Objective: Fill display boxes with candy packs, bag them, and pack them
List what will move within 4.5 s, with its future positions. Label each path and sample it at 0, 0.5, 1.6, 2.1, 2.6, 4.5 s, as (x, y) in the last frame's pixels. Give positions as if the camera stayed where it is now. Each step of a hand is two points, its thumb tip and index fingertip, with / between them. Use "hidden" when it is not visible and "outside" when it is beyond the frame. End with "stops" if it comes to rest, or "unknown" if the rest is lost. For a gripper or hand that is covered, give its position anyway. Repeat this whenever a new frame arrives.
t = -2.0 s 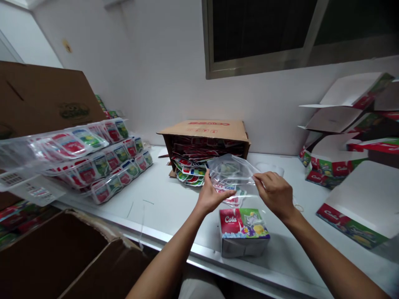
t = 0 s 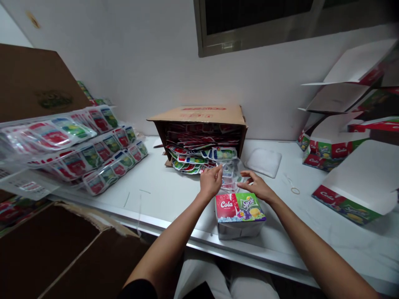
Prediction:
clear plastic bag: (232, 173) (234, 170) (284, 221) (265, 203) (253, 195) (239, 208)
left hand: (222, 172)/(223, 167) (226, 166)/(225, 163) (219, 223)/(222, 210) (227, 224)/(215, 200) (228, 226)/(214, 194) (228, 234)/(209, 199)
right hand: (238, 184)/(241, 175) (239, 179)/(240, 175) (272, 230)/(265, 219) (261, 219)/(270, 200) (259, 223)/(255, 199) (270, 223)/(263, 194)

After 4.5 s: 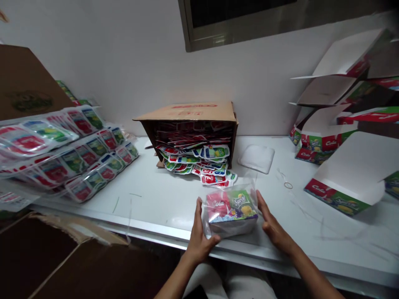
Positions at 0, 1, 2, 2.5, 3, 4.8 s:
clear plastic bag: (231, 208) (224, 204) (223, 216) (222, 222) (215, 224) (219, 212)
closed Cola/Sprite display box: (231, 211) (223, 201) (220, 204) (219, 208) stops
left hand: (219, 236)/(201, 199) (221, 216)/(202, 198) (215, 218)/(202, 205) (205, 225)/(201, 211) (195, 252)/(200, 259) (198, 243)/(215, 246)
right hand: (261, 222)/(255, 192) (241, 222)/(239, 219) (235, 221)/(238, 211) (232, 224)/(239, 215) (213, 261)/(210, 256) (291, 242)/(277, 233)

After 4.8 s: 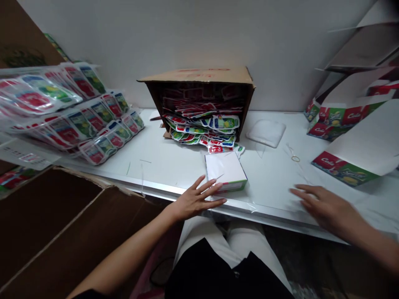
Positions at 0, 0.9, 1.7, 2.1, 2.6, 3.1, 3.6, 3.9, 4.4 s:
left hand: (205, 199)/(221, 201) (227, 185)/(232, 170) (197, 198)/(211, 198) (204, 197)/(212, 192) (200, 189)/(206, 185) (202, 183)/(203, 184) (206, 177)/(207, 190) (205, 180)/(206, 183) (193, 177)/(193, 174)
right hand: (291, 201)/(279, 194) (252, 196)/(246, 199) (244, 200)/(239, 202) (247, 198)/(242, 199) (249, 185)/(247, 193) (252, 173)/(249, 179) (246, 174)/(255, 184) (245, 174)/(249, 178) (252, 166)/(254, 164)

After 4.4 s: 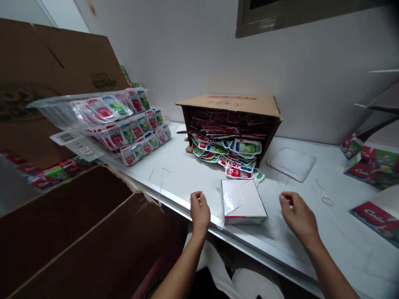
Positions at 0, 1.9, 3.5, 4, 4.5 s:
clear plastic bag: (242, 203) outside hidden hidden hidden
closed Cola/Sprite display box: (243, 202) outside hidden hidden hidden
open empty display box: (380, 214) (380, 214) (380, 214) (380, 214) outside
left hand: (209, 195)/(209, 192) outside unknown
right hand: (272, 198)/(274, 195) (78, 210)/(93, 193) (108, 182)/(104, 176) (321, 164)/(315, 166) (378, 218)/(369, 210)

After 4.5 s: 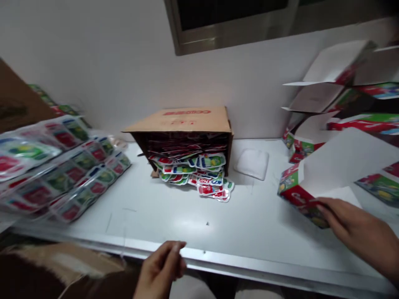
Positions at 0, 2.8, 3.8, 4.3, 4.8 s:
open empty display box: (324, 179) (146, 216) stops

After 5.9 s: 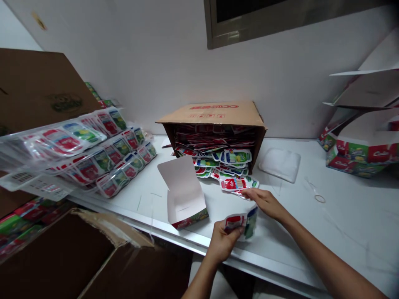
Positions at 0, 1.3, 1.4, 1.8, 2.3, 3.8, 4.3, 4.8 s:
bunch of candy packs: (241, 223) (236, 229) (237, 230) (242, 229) (239, 225) (239, 234) (239, 236) (234, 227)
red and green candy pack: hidden (240, 193) (244, 192) (249, 210) (238, 221) hidden hidden hidden
red and green candy pack: hidden (245, 185) (245, 185) (245, 185) (245, 185) (244, 187) (243, 206) (268, 244)
left hand: (246, 229)/(246, 230) (236, 233)/(238, 231) (236, 235)/(238, 234) (238, 233)/(239, 231) (237, 229)/(228, 211) (238, 242)/(238, 237) (237, 242)/(239, 236) (229, 235)/(228, 228)
right hand: (249, 193)/(241, 195) (251, 200)/(246, 197) (256, 203)/(250, 200) (264, 204)/(260, 205) (231, 217)/(234, 222) (251, 192)/(245, 190) (256, 221)/(247, 210) (285, 283)/(266, 259)

